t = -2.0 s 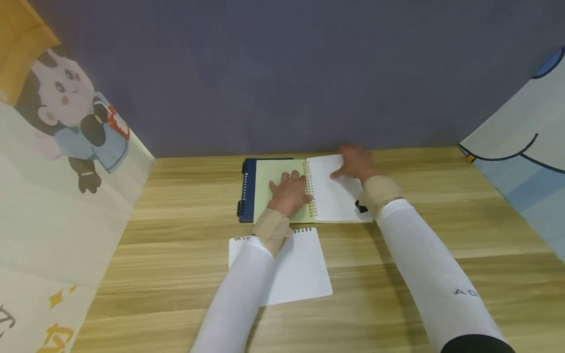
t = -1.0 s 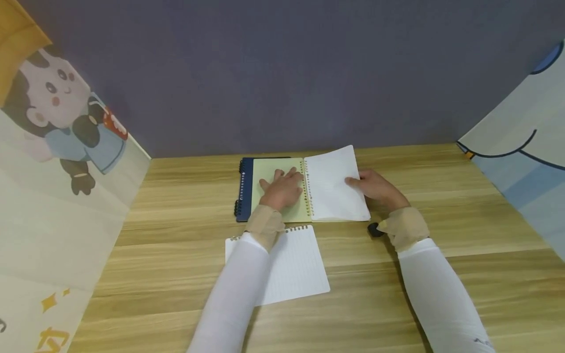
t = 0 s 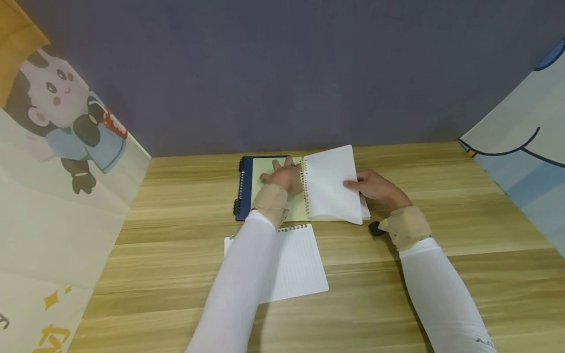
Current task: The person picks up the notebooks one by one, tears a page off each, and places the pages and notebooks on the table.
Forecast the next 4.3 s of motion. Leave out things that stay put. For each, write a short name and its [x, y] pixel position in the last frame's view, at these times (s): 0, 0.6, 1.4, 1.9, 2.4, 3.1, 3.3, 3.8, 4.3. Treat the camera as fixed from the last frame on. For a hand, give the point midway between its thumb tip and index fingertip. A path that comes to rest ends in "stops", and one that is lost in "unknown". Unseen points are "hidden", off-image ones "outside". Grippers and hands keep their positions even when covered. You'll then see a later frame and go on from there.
left hand: [303, 176] [301, 176] [302, 177] [302, 176] [305, 176] [303, 178] [303, 183] [305, 194] [304, 195]
right hand: [349, 185] [353, 190] [353, 191] [355, 192] [363, 193] [352, 189] [352, 188] [351, 186] [351, 196]

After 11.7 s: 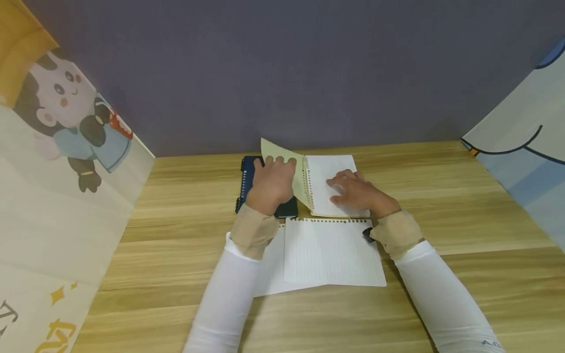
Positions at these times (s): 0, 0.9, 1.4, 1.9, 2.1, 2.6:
pale yellow spiral notebook: [314, 183] [335, 180] [337, 183] stops
left hand: [293, 177] [326, 184] [327, 203] stops

